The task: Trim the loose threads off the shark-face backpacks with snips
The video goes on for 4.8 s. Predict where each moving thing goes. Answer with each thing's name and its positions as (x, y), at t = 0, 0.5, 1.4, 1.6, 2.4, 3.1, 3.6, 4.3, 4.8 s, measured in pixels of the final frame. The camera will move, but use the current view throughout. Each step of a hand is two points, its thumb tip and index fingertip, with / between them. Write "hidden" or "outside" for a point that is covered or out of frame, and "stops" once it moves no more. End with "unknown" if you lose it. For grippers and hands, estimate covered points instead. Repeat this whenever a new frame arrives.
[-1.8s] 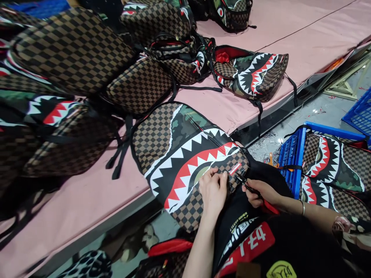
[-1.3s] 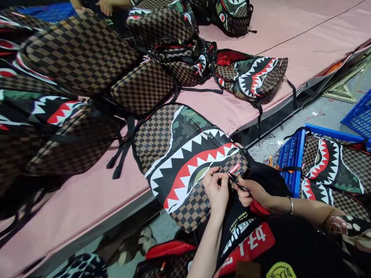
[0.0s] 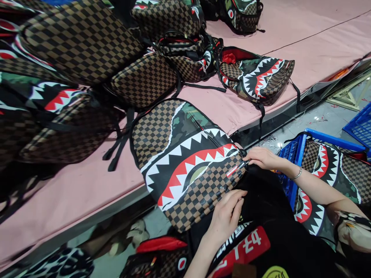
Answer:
checkered camo shark-face backpack: (184, 162) (184, 162) (184, 162) (182, 163) (181, 162) (181, 163) (180, 162) (185, 164) (192, 160)
black and red thread snips: (244, 164) (238, 166) (238, 165) (252, 154) (243, 159) (239, 162) (232, 168) (256, 161) (253, 169)
left hand: (241, 203)/(248, 195) (240, 203)/(248, 196) (239, 200)/(245, 195) (226, 172)/(230, 171) (228, 166)/(230, 171) (229, 166)/(230, 171) (225, 168)/(228, 171) (241, 184)/(244, 181) (247, 170)/(246, 170)
right hand: (248, 163)/(243, 162) (241, 168)/(238, 167) (239, 167)/(236, 167) (249, 159)/(247, 156) (244, 163)/(248, 160) (241, 165)/(243, 162) (234, 171)/(236, 168) (256, 161)/(254, 158) (256, 171)/(254, 168)

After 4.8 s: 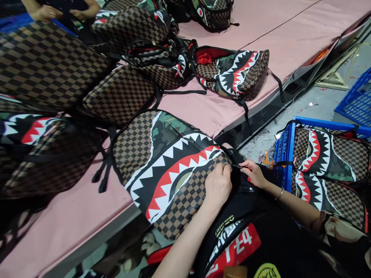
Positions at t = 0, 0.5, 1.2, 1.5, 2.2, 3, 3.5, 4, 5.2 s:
checkered camo shark-face backpack: (168, 170) (174, 170) (175, 176) (177, 175) (177, 173) (177, 173) (178, 173) (178, 132) (148, 166)
black and red thread snips: (239, 167) (238, 169) (228, 149) (206, 133) (196, 129) (227, 153) (246, 168) hidden (177, 187)
left hand: (229, 170)/(230, 169) (224, 169)/(225, 173) (190, 131)/(190, 125) (187, 125)/(187, 125) (185, 121)/(185, 125) (127, 238)/(105, 237) (174, 222)/(151, 212) (200, 189)/(199, 176) (159, 217)/(147, 207)
right hand: (241, 169)/(240, 166) (238, 170)/(235, 167) (227, 150)/(226, 147) (206, 135)/(205, 134) (197, 131)/(195, 130) unknown

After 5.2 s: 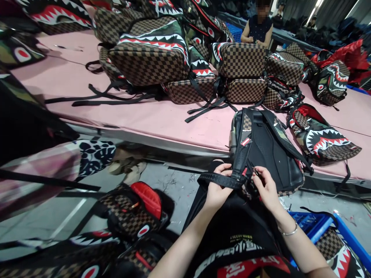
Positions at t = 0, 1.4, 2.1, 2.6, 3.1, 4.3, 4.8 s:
checkered camo shark-face backpack: (265, 151) (270, 149) (272, 152) (269, 153) hidden (227, 159) (254, 157)
black and red thread snips: (256, 175) (253, 174) (247, 154) (252, 160) (244, 163) (237, 169) (247, 171)
left hand: (238, 182)/(233, 167) (238, 172)/(238, 174) (242, 173)/(228, 164) (232, 168)/(232, 165) unknown
right hand: (252, 178)/(252, 171) (253, 175)/(251, 175) (239, 155)/(241, 158) (250, 160)/(249, 158) (246, 164)/(246, 165) (235, 171)/(231, 167) (243, 176)/(244, 166)

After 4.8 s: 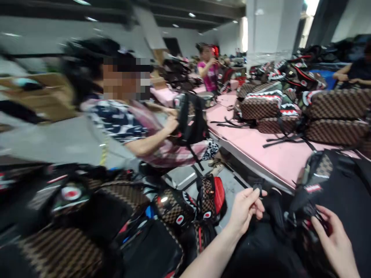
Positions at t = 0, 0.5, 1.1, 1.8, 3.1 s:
checkered camo shark-face backpack: (339, 201) outside outside (353, 206) (370, 213)
black and red thread snips: (319, 219) (315, 225) (305, 223) (308, 228) (317, 231)
left hand: (259, 189)/(265, 195) (287, 210)/(288, 206) (293, 219)/(293, 226) (298, 223)/(297, 233) (298, 226)/(297, 221)
right hand: (313, 220)/(316, 210) (311, 226)/(306, 218) (308, 223)/(302, 223) (312, 235)/(307, 229) (321, 236)/(315, 230)

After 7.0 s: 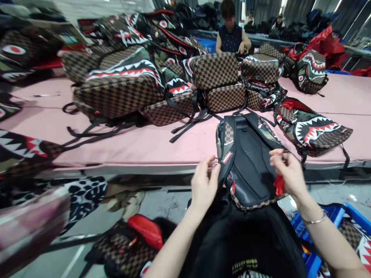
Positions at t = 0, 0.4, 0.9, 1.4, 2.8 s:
checkered camo shark-face backpack: hidden (255, 165) (243, 166) (234, 162) (234, 164)
black and red thread snips: hidden (247, 155) (223, 155) (214, 157) (211, 167)

